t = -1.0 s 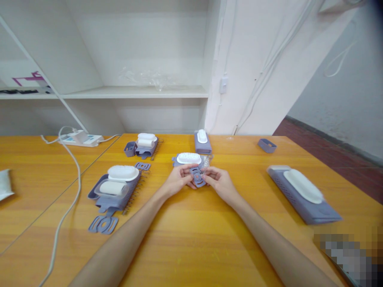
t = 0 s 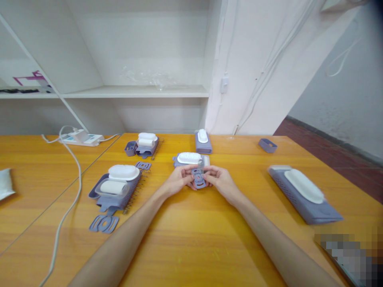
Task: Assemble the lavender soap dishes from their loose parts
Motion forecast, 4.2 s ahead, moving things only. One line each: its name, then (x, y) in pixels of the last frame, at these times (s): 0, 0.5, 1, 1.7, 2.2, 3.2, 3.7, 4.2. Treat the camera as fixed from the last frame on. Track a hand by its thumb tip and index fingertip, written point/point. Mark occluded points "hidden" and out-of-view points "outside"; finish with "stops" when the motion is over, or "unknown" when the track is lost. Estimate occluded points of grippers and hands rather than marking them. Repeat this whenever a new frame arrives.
lavender slotted plate: (199, 179) (200, 179) (199, 176) (195, 171) (235, 144) (279, 130) (279, 134) (258, 129)
metal coil spring: (201, 166) (205, 165) (221, 159) (221, 163) (224, 159) (255, 141) (259, 143) (243, 143)
lavender end cap: (267, 145) (267, 145) (267, 145) (267, 145) (267, 145) (267, 145) (259, 142) (235, 143)
left hand: (199, 177)/(201, 167) (200, 177)/(202, 167) (198, 174)/(198, 166) (191, 167)/(193, 164) (191, 164)/(193, 166) stops
right hand: (202, 176)/(201, 171) (202, 176)/(200, 171) (204, 174)/(202, 172) (210, 174)/(206, 164) (213, 167)/(225, 149) (249, 147)/(265, 131) (262, 146)/(265, 137) (243, 148)/(244, 136)

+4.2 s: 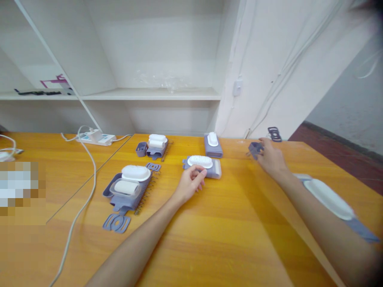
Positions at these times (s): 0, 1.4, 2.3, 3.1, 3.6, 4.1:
lavender slotted plate: (275, 134) (241, 150) (252, 158) (251, 161) (249, 163) (239, 163)
metal coil spring: (257, 148) (228, 161) (235, 167) (234, 170) (232, 171) (226, 172)
lavender end cap: (256, 150) (207, 178) (213, 179) stops
left hand: (206, 171)/(206, 172) (207, 171)/(208, 166) (216, 191)/(209, 173) stops
right hand: (256, 153)/(258, 141) (225, 171)/(226, 156) (223, 176)/(225, 168) (223, 178)/(225, 169) (222, 180)/(223, 172) (218, 181)/(217, 174)

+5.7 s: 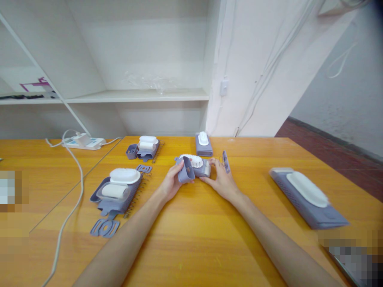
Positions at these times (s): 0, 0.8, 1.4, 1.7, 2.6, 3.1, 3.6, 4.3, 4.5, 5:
lavender slotted plate: (226, 161) (203, 140) (198, 139) (204, 139) (204, 151) (203, 153) (206, 158) hidden hidden hidden
metal coil spring: (206, 164) (190, 154) (186, 150) (192, 153) (191, 159) (189, 160) (190, 163) (192, 168) (194, 165) (195, 169)
lavender end cap: (186, 170) (178, 166) (175, 165) (181, 167) (174, 168) (173, 167) (173, 168) (181, 170) stops
lavender soap dish body with white brush: (197, 166) (205, 160) (198, 165) (202, 166) (224, 163) (227, 163) (226, 165) (220, 169) (224, 166) (221, 168)
left hand: (184, 162)/(192, 161) (173, 158)/(183, 158) (169, 157)/(177, 156) (176, 159)/(185, 158) (169, 160)/(171, 163) (167, 159)/(168, 162) (168, 159)/(173, 161) (181, 161)/(181, 158) (181, 161)/(182, 159) (184, 163)/(184, 160)
right hand: (203, 177)/(208, 159) (216, 169)/(226, 152) (215, 173)/(220, 154) (221, 169)/(222, 156) (241, 161)/(243, 158) (244, 163)/(246, 158) (244, 163)/(246, 158) (239, 163)/(241, 158) (240, 162)/(240, 158) (238, 161)/(237, 158)

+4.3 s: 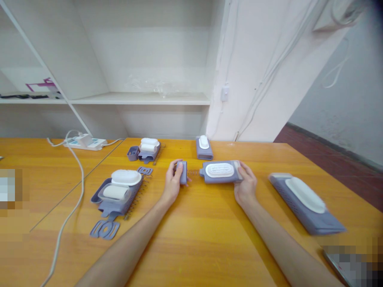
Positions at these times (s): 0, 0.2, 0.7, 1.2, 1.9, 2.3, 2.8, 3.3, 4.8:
lavender soap dish body with white brush: (221, 172) (225, 169) (223, 172) (217, 173) (214, 173) (211, 173) (218, 169) (214, 173) (207, 173)
left hand: (182, 164)/(182, 161) (182, 164)/(183, 162) (185, 165)/(185, 162) (174, 161)/(178, 163) (183, 163)/(182, 162) (180, 163)/(181, 163) (178, 162)/(180, 164) (189, 167)/(190, 164) (190, 170)/(186, 163)
right hand: (238, 167)/(240, 162) (240, 166)/(240, 162) (237, 165)/(237, 162) (234, 166)/(234, 162) (231, 167)/(231, 163) (229, 167)/(229, 161) (236, 166)/(236, 162) (232, 167)/(232, 161) (227, 170)/(226, 162)

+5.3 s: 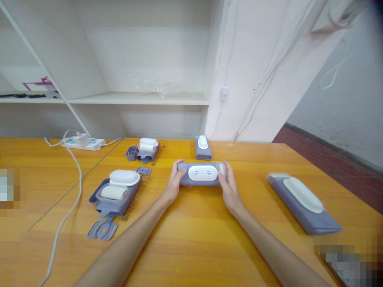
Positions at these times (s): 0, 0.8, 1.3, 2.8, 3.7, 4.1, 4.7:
lavender end cap: (183, 174) (183, 174) (184, 173) (187, 180) (184, 184) (194, 202) (221, 195)
lavender soap dish body with white brush: (203, 175) (202, 175) (202, 176) (202, 179) (200, 179) (202, 188) (224, 179)
left hand: (185, 169)/(185, 161) (184, 168)/(183, 162) (198, 180)/(183, 161) (200, 190)/(191, 163) (188, 169)/(189, 166) (190, 176)/(194, 177) (194, 180)/(198, 179)
right hand: (220, 172)/(223, 161) (216, 171)/(219, 163) (222, 171)/(221, 165) (219, 175)/(219, 167) (213, 180)/(213, 168) (189, 209)/(196, 184) (226, 196)/(221, 184)

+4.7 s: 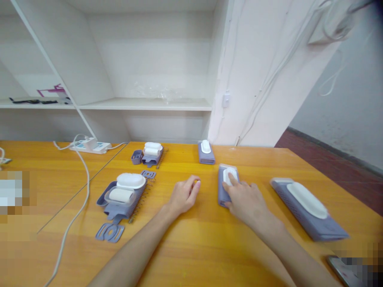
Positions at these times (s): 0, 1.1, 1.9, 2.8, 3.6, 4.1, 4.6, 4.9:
lavender end cap: (225, 199) hidden (264, 166) stops
lavender soap dish body with white brush: (228, 183) (254, 153) (258, 156) stops
white oval brush and roller: (128, 187) (128, 187) (128, 187) (128, 187) (128, 187) (135, 182) (138, 180) (167, 176)
left hand: (199, 184)/(202, 183) (201, 188)/(202, 185) (200, 187)/(196, 192) (201, 190)/(198, 193) (172, 182)/(165, 179) (149, 181)/(134, 176) (148, 180)/(135, 175) (175, 177)/(164, 172)
right hand: (230, 201)/(225, 189) (255, 159)/(255, 157) (214, 186)/(218, 191) (215, 188)/(217, 194) unknown

